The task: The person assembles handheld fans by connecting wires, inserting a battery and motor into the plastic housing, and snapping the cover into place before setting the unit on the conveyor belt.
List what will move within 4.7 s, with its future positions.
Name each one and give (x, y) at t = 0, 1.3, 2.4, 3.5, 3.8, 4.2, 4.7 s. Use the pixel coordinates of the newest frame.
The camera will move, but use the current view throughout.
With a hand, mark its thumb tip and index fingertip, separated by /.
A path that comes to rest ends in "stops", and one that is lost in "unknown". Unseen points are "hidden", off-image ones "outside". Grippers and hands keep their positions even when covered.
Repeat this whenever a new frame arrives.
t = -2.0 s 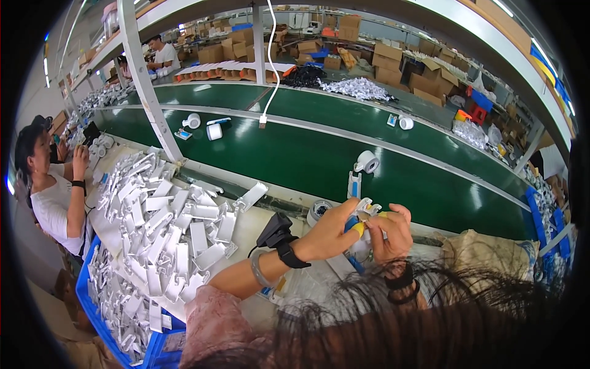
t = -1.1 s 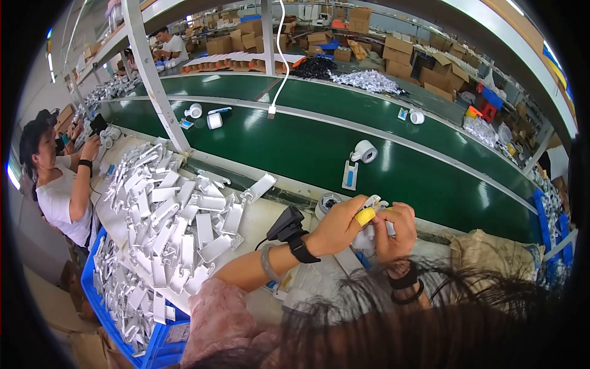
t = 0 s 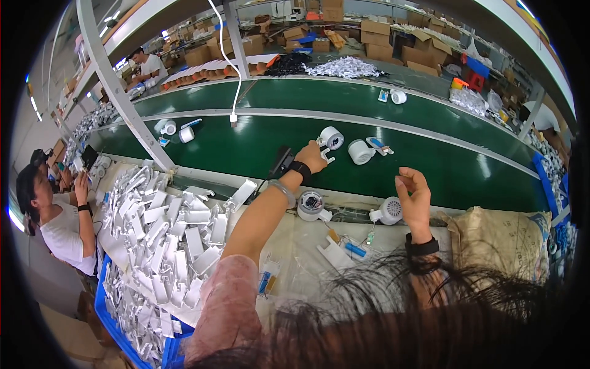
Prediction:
white handheld fan with blue battery: (327, 145) (323, 242) (309, 231) (311, 234) (311, 232) (313, 226) (338, 211)
left hand: (326, 160)/(316, 147) (337, 207)/(335, 187) (342, 213)/(353, 195) (345, 213)/(355, 193) (352, 212)/(356, 183) (352, 211)/(355, 188) (335, 198)/(340, 177)
right hand: (399, 182)/(402, 171) (357, 231)/(349, 220) (361, 210)/(361, 208) (360, 211)/(363, 207) (362, 211)/(366, 206) (361, 211)/(363, 207) (382, 190)/(384, 191)

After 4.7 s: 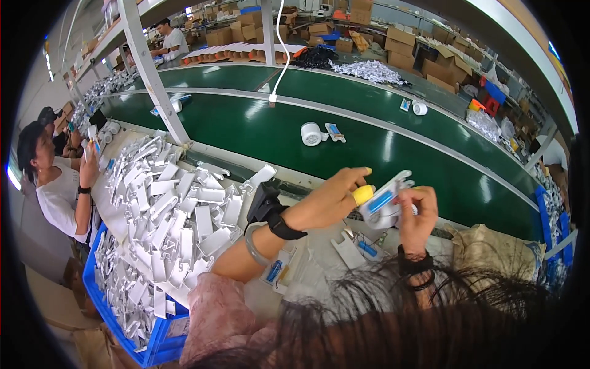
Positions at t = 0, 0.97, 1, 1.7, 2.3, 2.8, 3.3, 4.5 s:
white handheld fan with blue battery: (385, 205) (426, 172) stops
white handheld fan with blue battery: (348, 247) (345, 199) (347, 200) (358, 202) (352, 216) (363, 206) (368, 206) (370, 217)
left hand: (361, 195)/(367, 175) (348, 207)/(353, 201) (349, 208)/(354, 201) (361, 205)/(361, 176) (371, 203)/(378, 196) (363, 187)/(368, 188) (364, 199)/(372, 187) (373, 216)/(382, 198)
right hand: (404, 194)/(406, 195) (351, 232)/(343, 221) (350, 231)/(343, 219) (372, 209)/(376, 184) (369, 219)/(367, 206) (379, 210)/(381, 192) (385, 206)/(390, 200) (385, 212)/(388, 208)

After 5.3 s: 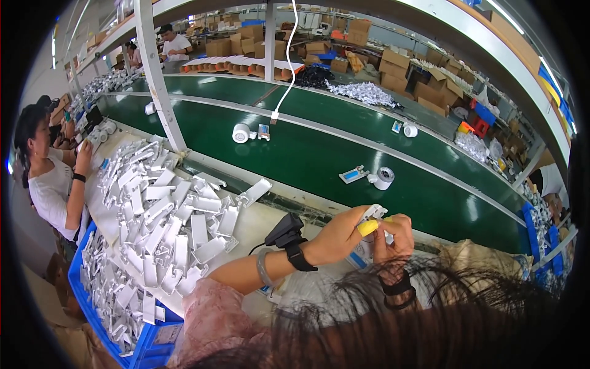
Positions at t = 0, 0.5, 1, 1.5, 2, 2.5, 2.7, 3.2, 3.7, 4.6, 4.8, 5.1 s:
white handheld fan with blue battery: (371, 227) (385, 223) (416, 193) (380, 174) stops
white handheld fan with blue battery: (358, 259) (358, 259) (358, 259) (374, 246) (371, 241) (366, 229) (356, 221) (361, 214) (367, 215) (371, 219) stops
left hand: (366, 228)/(376, 208) (364, 213)/(373, 215) (356, 235)/(363, 223) (345, 260)/(357, 248) (342, 257)/(345, 240) (345, 230)/(344, 215) (357, 216)/(354, 211) (355, 211)/(363, 205) (359, 219)/(366, 207) (364, 224)/(365, 213) (365, 225)/(369, 210) (364, 223)/(370, 209)
right hand: (375, 228)/(380, 223) (376, 225)/(378, 221) (423, 204)/(437, 188) (384, 244)/(369, 236) (365, 245)/(362, 241) (372, 225)/(373, 219) (371, 221)/(374, 218) (373, 219)/(377, 214) (376, 221)/(377, 219) stops

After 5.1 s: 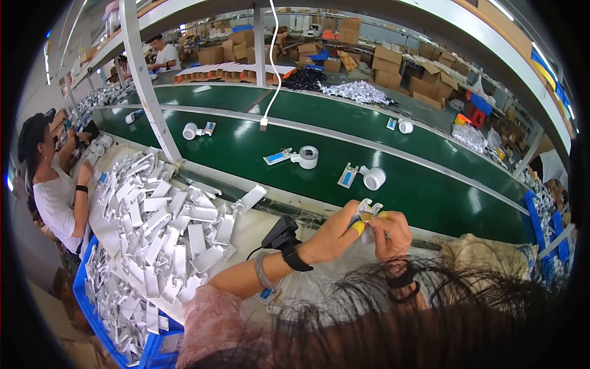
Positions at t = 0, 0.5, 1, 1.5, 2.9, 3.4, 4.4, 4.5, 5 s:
white handheld fan with blue battery: (364, 221) (363, 223) (363, 224) (364, 221) (361, 228) (391, 203) (382, 189) stops
white handheld fan with blue battery: (271, 296) (271, 296) (271, 296) (271, 296) (271, 296) (271, 296) (328, 281) (359, 276) (365, 286)
left hand: (360, 225)/(366, 210) (362, 224)/(366, 213) (362, 223)/(362, 213) (360, 225)/(363, 212) (360, 224)/(360, 214) (350, 204)/(356, 189) (366, 230)/(370, 217) (369, 243)/(375, 230) (369, 263)/(375, 259)
right hand: (374, 223)/(375, 219) (372, 222)/(374, 219) (372, 222)/(372, 219) (370, 224)/(373, 221) (365, 226)/(369, 223) (412, 202)/(421, 189) (351, 274)/(350, 266) (376, 267)/(370, 261) (373, 281)/(361, 272)

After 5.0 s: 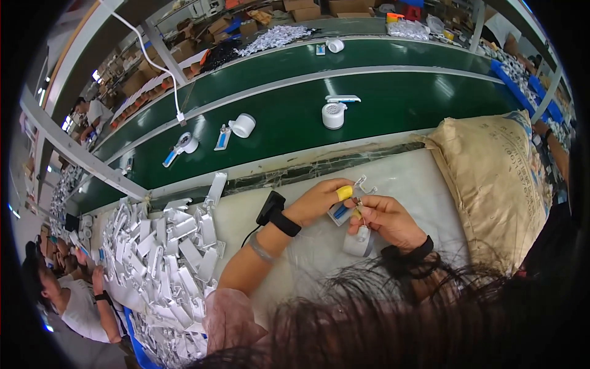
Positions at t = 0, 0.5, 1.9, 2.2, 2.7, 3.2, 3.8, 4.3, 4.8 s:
white handheld fan with blue battery: (351, 220) (349, 186) (349, 188) (359, 194) (365, 199) stops
left hand: (351, 191)/(359, 184) (344, 185)/(347, 178) (339, 189)/(342, 164) (351, 201)/(357, 182) (354, 206)/(363, 193) (355, 208)/(365, 194) (359, 210)/(368, 194) (367, 207)/(369, 191) (362, 206)/(365, 193)
right hand: (363, 209)/(348, 205) (360, 217)/(360, 194) (360, 215)/(360, 207) (371, 202)/(375, 196) (371, 206)/(372, 204) stops

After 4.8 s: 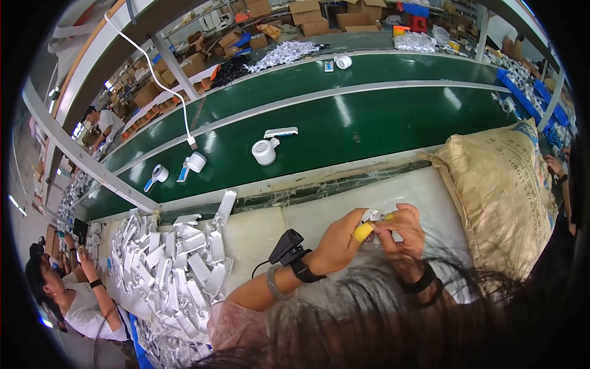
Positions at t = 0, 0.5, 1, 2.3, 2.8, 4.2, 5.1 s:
white handheld fan with blue battery: (374, 225) (361, 218) (371, 210) (384, 243) (370, 252) (344, 207) (358, 166)
left hand: (369, 228)/(372, 215) (345, 199)/(359, 204) (350, 201)/(361, 208) (375, 236)/(383, 236) (392, 241)/(391, 227) (349, 196)/(338, 185) (353, 173)/(347, 164)
right hand: (377, 228)/(379, 225) (366, 241)/(374, 202) (386, 222)/(407, 186) (392, 221)/(391, 218) (390, 214)/(383, 209) (342, 256)/(352, 216) (295, 236)/(274, 223)

